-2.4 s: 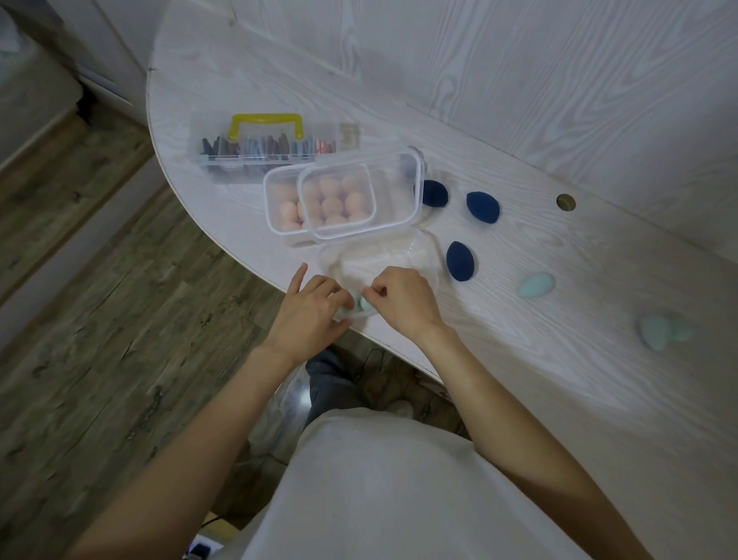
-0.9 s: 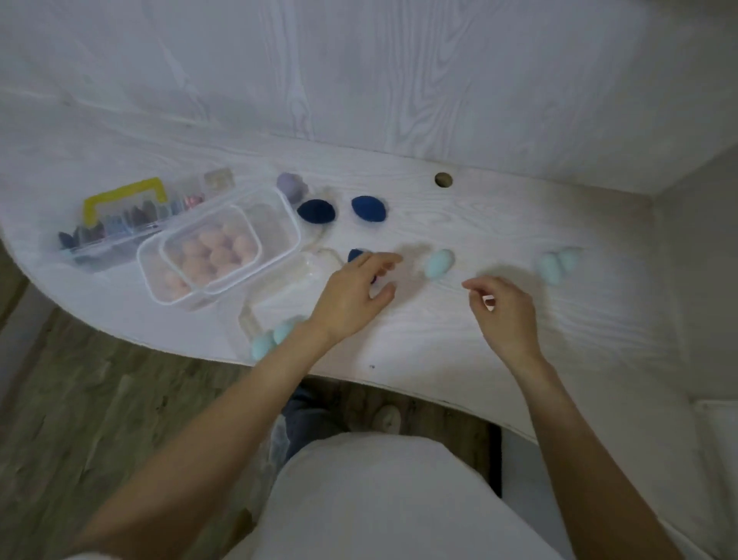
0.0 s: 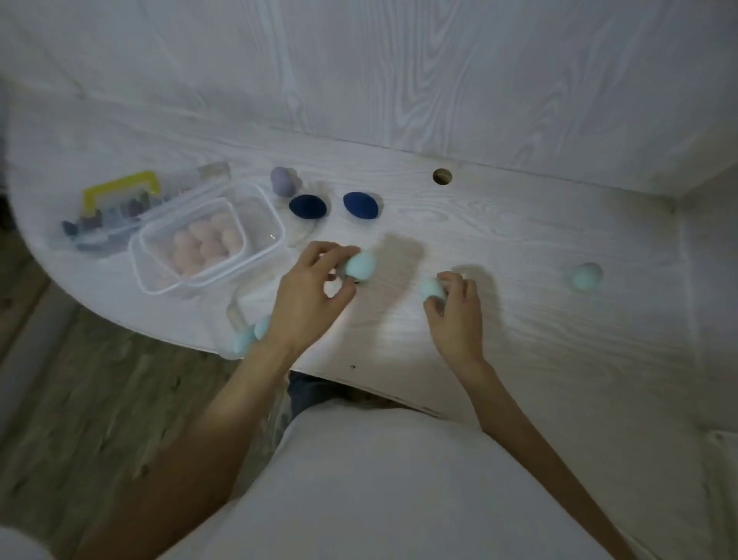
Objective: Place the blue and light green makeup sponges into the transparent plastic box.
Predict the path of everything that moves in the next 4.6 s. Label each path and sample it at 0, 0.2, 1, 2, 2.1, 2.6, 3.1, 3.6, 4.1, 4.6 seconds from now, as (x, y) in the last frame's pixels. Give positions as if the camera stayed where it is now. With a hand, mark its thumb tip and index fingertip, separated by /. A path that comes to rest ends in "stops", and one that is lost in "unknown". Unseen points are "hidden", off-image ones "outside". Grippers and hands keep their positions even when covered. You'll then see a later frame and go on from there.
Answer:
light green makeup sponge: (360, 267) (288, 284) (290, 322) stops
light green makeup sponge: (432, 291) (421, 298) (302, 294) (310, 311) stops
blue makeup sponge: (348, 260) (348, 260) (348, 260) (353, 262) (348, 252) (294, 296) (297, 297) (294, 295) (296, 289) (296, 289)
blue makeup sponge: (361, 204) (361, 204) (361, 204) (361, 204) (361, 204) (361, 204) (361, 204) (361, 204) (364, 202) (413, 263)
left hand: (352, 278)/(356, 250) (287, 299)/(277, 276) (290, 343)/(293, 314) (285, 342)/(285, 317) (284, 343)/(282, 316) (281, 340)/(283, 324) (280, 338)/(284, 321) (272, 298)/(279, 282) (324, 210)/(333, 188) (325, 207)/(336, 193)
right hand: (432, 297)/(439, 277) (420, 304)/(427, 287) (301, 301)/(297, 277) (334, 269)/(350, 247) (333, 260)/(341, 240) (286, 294)/(285, 277) (285, 292)/(287, 280) (345, 239)/(338, 226) (365, 209)/(372, 182) (409, 273)/(409, 255)

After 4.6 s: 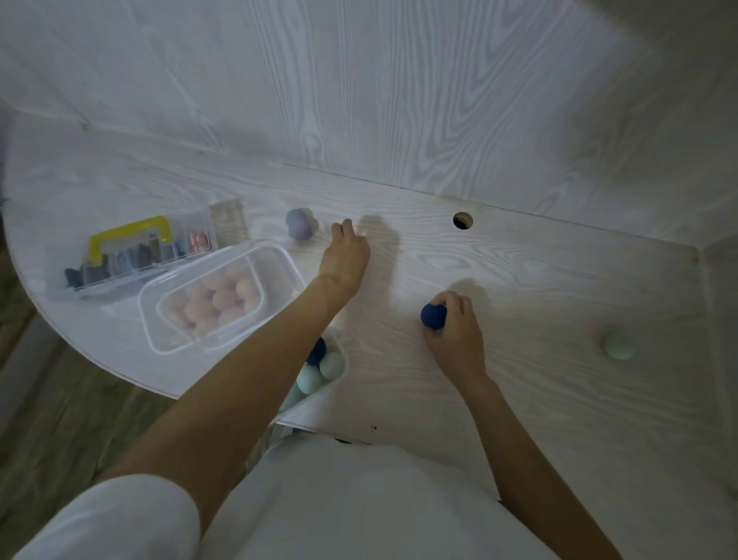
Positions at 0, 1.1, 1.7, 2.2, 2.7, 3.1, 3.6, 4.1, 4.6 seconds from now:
dark navy makeup sponge: hidden (256, 366) (264, 378) (261, 386) (262, 377) (270, 368) stops
blue makeup sponge: (434, 315) (380, 330) (283, 354) (289, 365) (291, 358) stops
lavender makeup sponge: (300, 224) (300, 224) (300, 224) (300, 224) (300, 224) (295, 224) (347, 264) (292, 333) (293, 329)
left hand: (342, 256)/(352, 240) (256, 383)/(258, 359) (268, 388)/(268, 377) (298, 417)/(272, 372) (296, 406)/(272, 362) (301, 399)/(279, 354) (301, 397)/(281, 355) (303, 398)/(280, 347) (305, 397)/(280, 344)
right hand: (429, 327)/(431, 309) (374, 344)/(376, 322) (285, 368)/(286, 342) (280, 375)/(281, 364) (280, 364)/(276, 346) (308, 229)/(300, 214) (337, 273)/(341, 240) (298, 335)/(294, 336) (302, 332)/(292, 310)

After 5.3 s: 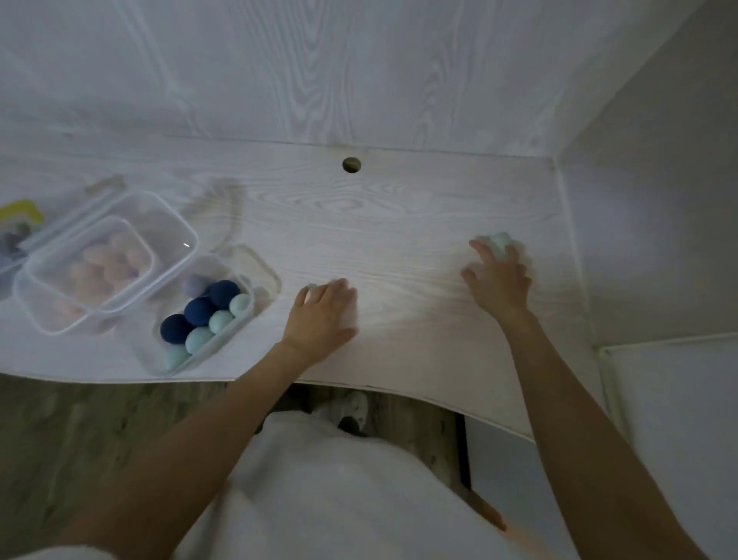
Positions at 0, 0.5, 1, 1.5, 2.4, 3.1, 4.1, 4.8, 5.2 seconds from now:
light green makeup sponge: (175, 358) (175, 358) (175, 358) (175, 358) (175, 358) (175, 358) (38, 312) outside outside
light green makeup sponge: (198, 341) (198, 341) (198, 341) (198, 341) (198, 341) (198, 341) (66, 296) outside outside
light green makeup sponge: (220, 322) (220, 322) (220, 322) (220, 322) (220, 322) (220, 322) (100, 279) outside outside
light green makeup sponge: (240, 305) (240, 305) (240, 305) (240, 305) (240, 305) (240, 305) (136, 263) (4, 179) (24, 172)
light green makeup sponge: (499, 244) (359, 281) (151, 296) (169, 309) hidden (167, 306) (38, 252) outside outside
blue makeup sponge: (224, 294) (224, 294) (224, 294) (224, 294) (224, 294) (224, 294) (120, 249) outside (7, 159)
dark navy makeup sponge: (175, 329) (175, 329) (175, 329) (175, 329) (175, 329) (175, 329) (42, 281) outside outside
blue makeup sponge: (199, 311) (199, 311) (199, 311) (199, 311) (199, 311) (199, 311) (87, 266) outside outside
lavender makeup sponge: (197, 285) (197, 285) (197, 285) (197, 285) (197, 285) (197, 285) (76, 235) outside outside
transparent plastic box: (194, 314) (194, 314) (194, 314) (194, 314) (194, 314) (201, 316) (81, 268) outside outside
clear lid with white rim: (112, 252) (112, 252) (112, 252) (112, 252) (165, 290) (199, 308) (79, 261) outside outside
clear box of peach sponges: (88, 275) (88, 275) (88, 275) (88, 275) (88, 275) (88, 275) hidden outside outside
left hand: (354, 326)/(352, 284) (271, 300)/(268, 282) (178, 350)/(162, 317) (166, 354)/(168, 317) (81, 327)/(98, 328) (168, 348)/(120, 314) outside outside outside
right hand: (465, 270)/(474, 245) (355, 294)/(354, 267) (179, 304)/(157, 290) (177, 310)/(188, 311) (211, 231)/(213, 249) (225, 337)/(211, 285) (91, 241)/(101, 213) outside outside

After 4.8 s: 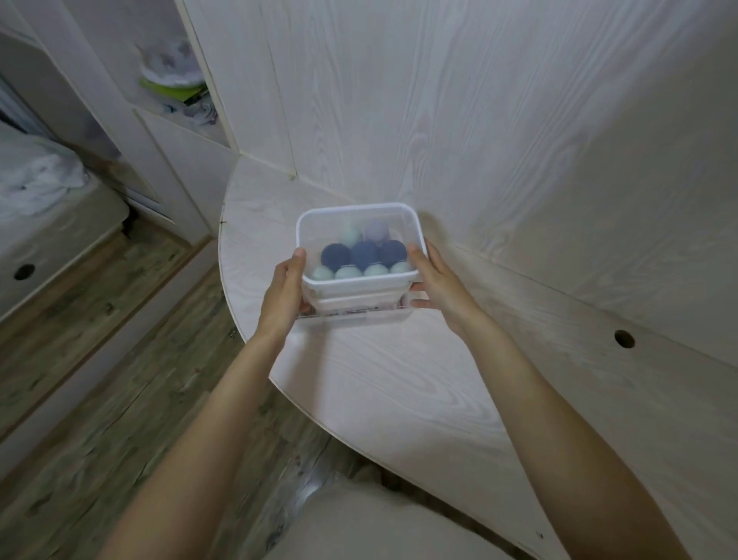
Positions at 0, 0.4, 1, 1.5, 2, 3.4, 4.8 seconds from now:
light green makeup sponge: (322, 275) (336, 272) (332, 271) (334, 273) (390, 292) outside hidden
light green makeup sponge: (348, 274) (362, 273) (358, 271) (359, 273) (418, 297) outside outside
light green makeup sponge: (376, 271) (389, 271) (386, 270) (387, 271) (446, 301) outside outside
light green makeup sponge: (401, 269) (416, 268) (411, 268) (413, 269) (475, 304) outside outside
light green makeup sponge: (349, 236) (364, 233) (360, 233) (362, 235) (429, 254) outside outside
blue makeup sponge: (392, 253) (405, 253) (402, 252) (403, 253) (468, 282) outside outside
dark navy makeup sponge: (336, 256) (349, 255) (346, 254) (347, 255) (409, 273) outside outside
blue makeup sponge: (364, 254) (378, 253) (374, 253) (376, 252) (438, 278) outside outside
lavender makeup sponge: (376, 231) (391, 231) (387, 230) (388, 230) (457, 256) outside outside
transparent plastic box: (361, 254) (376, 252) (372, 252) (374, 251) (438, 275) outside outside
clear lid with white rim: (361, 244) (377, 243) (372, 242) (374, 242) (439, 268) outside outside
clear box of peach sponges: (361, 294) (371, 294) (369, 296) (372, 297) (427, 321) outside outside
clear organizer case with yellow handle: (352, 314) (352, 314) (352, 314) (352, 314) (400, 319) outside outside
left hand: (298, 247)/(305, 256) (312, 248)/(336, 265) (303, 250)/(326, 259) (279, 315)/(264, 309) (340, 314)/(330, 306) outside outside
right hand: (410, 242)/(405, 231) (424, 239)/(420, 234) (431, 252)/(420, 249) (415, 306)/(418, 286) (454, 337)/(464, 316) outside outside

